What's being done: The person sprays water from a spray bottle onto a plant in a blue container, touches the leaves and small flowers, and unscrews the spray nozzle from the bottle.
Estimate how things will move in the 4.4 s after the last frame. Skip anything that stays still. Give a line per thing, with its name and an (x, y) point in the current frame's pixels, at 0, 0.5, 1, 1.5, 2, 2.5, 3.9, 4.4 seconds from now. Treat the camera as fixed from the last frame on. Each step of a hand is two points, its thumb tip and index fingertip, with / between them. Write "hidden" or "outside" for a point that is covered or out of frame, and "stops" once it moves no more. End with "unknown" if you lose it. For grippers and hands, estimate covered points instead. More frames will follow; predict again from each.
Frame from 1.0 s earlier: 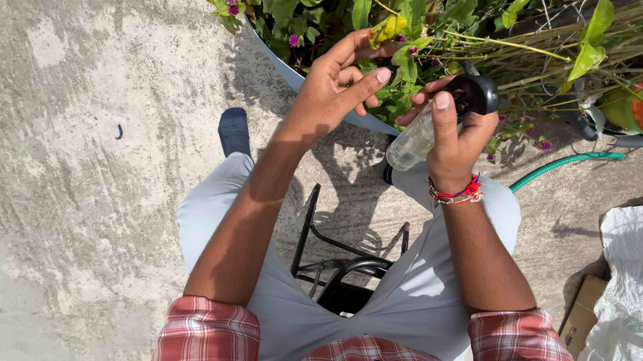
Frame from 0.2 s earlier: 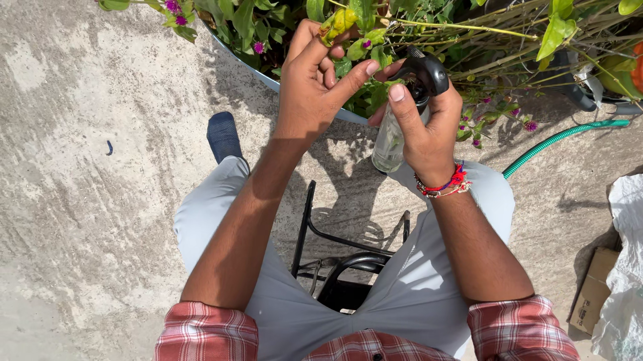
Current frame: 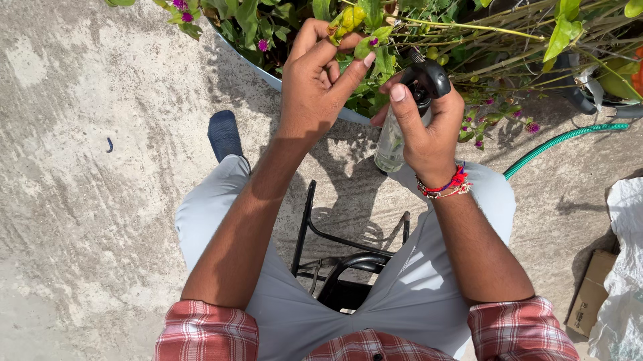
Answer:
clear spray bottle with black nozzle: (406, 114) (405, 113) (405, 112) (404, 110) (416, 110) (420, 111) (362, 105) (360, 110)
left hand: (367, 59)/(360, 39) (361, 60)/(369, 45) (366, 69)/(367, 39) (367, 64)/(371, 46) (362, 68)/(364, 48) (350, 75)/(349, 63) (298, 40)/(301, 23) (294, 41)/(299, 22)
right hand: (393, 87)/(389, 85) (393, 90)/(391, 83) (388, 87)/(388, 83) (390, 86)/(389, 80) (413, 87)/(406, 70) (423, 85)/(417, 70) (343, 88)/(348, 76) (337, 95)/(341, 82)

